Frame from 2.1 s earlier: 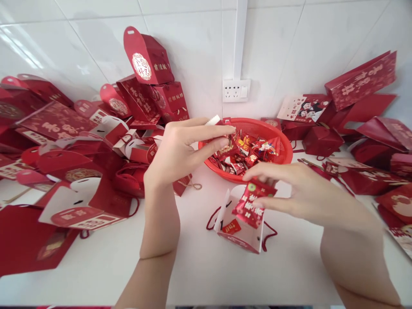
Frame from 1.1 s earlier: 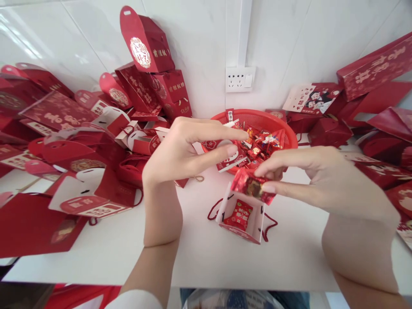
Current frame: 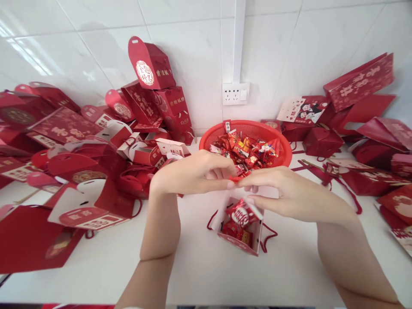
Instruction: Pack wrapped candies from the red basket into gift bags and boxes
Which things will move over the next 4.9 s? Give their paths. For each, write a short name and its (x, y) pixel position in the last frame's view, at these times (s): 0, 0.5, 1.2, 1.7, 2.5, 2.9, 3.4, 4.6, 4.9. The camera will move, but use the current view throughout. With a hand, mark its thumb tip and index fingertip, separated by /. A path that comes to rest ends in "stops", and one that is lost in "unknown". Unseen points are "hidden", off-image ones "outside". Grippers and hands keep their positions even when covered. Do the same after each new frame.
red gift box with double-happiness label: (240, 226) (243, 227) (247, 171) (257, 155) (251, 161) (247, 165) (246, 164) (254, 169) (254, 168)
red and white candy packet: (245, 212) (245, 226) hidden hidden hidden hidden hidden hidden hidden
left hand: (236, 185)/(235, 186) (231, 195)/(243, 198) (234, 135)/(234, 128) (233, 140)/(239, 128) (233, 137)/(242, 134) (241, 152)/(243, 144) (242, 154)/(247, 125) (248, 149)/(252, 144) (231, 154)/(232, 143)
right hand: (248, 195)/(236, 195) (265, 207)/(265, 198) (268, 147)/(282, 162) (276, 130)/(277, 140) (257, 143)/(253, 142) (259, 145)/(246, 136) (264, 139)/(245, 140) (258, 155)/(252, 161) (258, 155)/(250, 163)

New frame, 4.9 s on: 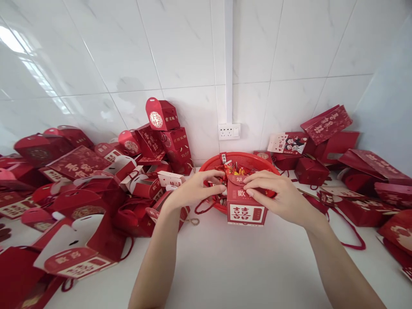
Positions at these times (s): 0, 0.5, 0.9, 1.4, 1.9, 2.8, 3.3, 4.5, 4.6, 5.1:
red gift box with double-happiness label: (246, 201) (244, 203) (257, 213) (254, 229) (256, 241) (253, 245) (241, 255) (239, 252) stops
left hand: (226, 187)/(228, 176) (216, 181)/(221, 162) (238, 190)/(249, 167) (260, 210)/(261, 176) (272, 220)/(270, 186) (259, 222)/(272, 199) (245, 235)/(248, 217) (240, 257)/(238, 218) (242, 255)/(235, 215) (236, 248)/(234, 225)
right hand: (249, 189)/(242, 196) (250, 191)/(241, 195) (278, 192)/(266, 184) (289, 235)/(261, 176) (303, 297)/(252, 196) (267, 221)/(267, 228) unknown

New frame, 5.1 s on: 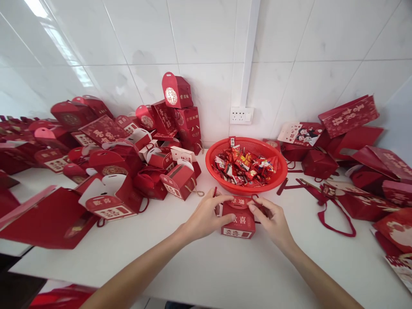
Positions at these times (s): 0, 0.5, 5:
left hand: (234, 215)/(234, 198) (245, 212)/(248, 193) (300, 141)/(305, 143)
right hand: (248, 204)/(248, 208) (241, 202)/(242, 204) outside

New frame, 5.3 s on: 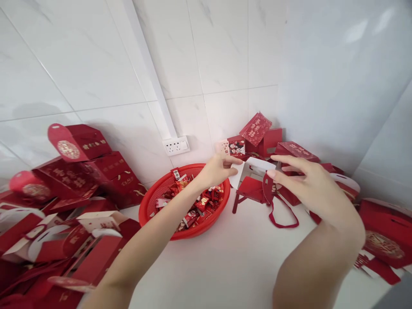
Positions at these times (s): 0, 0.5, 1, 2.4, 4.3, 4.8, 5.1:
red gift box with white interior: (255, 181) (222, 231) (200, 271) (208, 291) (208, 287) (212, 279) (211, 281)
left hand: (237, 172)/(244, 163) (194, 205)/(192, 204) (173, 231)/(182, 227) (166, 307)/(186, 271) outside/(188, 278) (175, 307)/(189, 265) (175, 303)/(195, 258)
right hand: (270, 169)/(271, 158) (240, 204)/(254, 216) (202, 247)/(208, 246) (207, 261)/(204, 248) (211, 284)/(216, 269) outside/(225, 240) (219, 292)/(226, 247)

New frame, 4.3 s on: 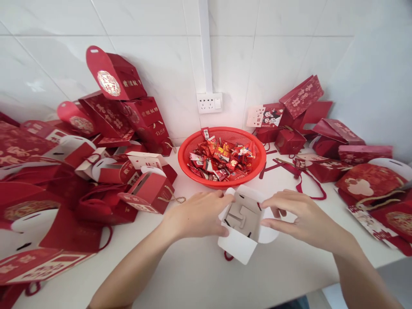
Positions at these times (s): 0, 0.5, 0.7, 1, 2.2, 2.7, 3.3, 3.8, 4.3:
red gift box with white interior: (243, 223) (242, 219) (242, 220) (245, 219) (244, 216) (237, 217) (233, 215) stops
left hand: (224, 231)/(230, 213) (223, 229)/(230, 205) (222, 226)/(233, 201) unknown
right hand: (259, 219)/(258, 211) (255, 246)/(256, 194) (259, 226)/(256, 200) (262, 210)/(256, 200) (263, 205)/(255, 185) (254, 207)/(260, 214) (254, 192)/(259, 199) (231, 160)/(229, 160) (235, 172)/(230, 169)

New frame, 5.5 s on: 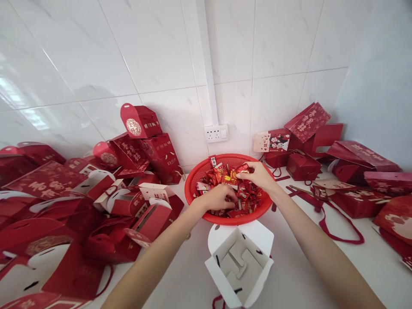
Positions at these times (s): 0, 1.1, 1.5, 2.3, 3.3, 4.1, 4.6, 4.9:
handful of red wrapped candies: (244, 171) (252, 168) (252, 170) (252, 167) (251, 173) (257, 171) stops
left hand: (234, 205)/(238, 205) (246, 208)/(248, 192) (239, 193)/(243, 191) (242, 192)/(235, 188) (238, 173)/(245, 168) (237, 192)/(244, 193) (239, 191)/(240, 189) (241, 170)/(239, 172)
right hand: (235, 175)/(241, 174) (245, 165)/(247, 164) (244, 163)/(248, 165) (243, 163)/(247, 165) (242, 160)/(246, 163) (251, 166)/(253, 160) (250, 164)/(252, 159) (250, 161)/(252, 158)

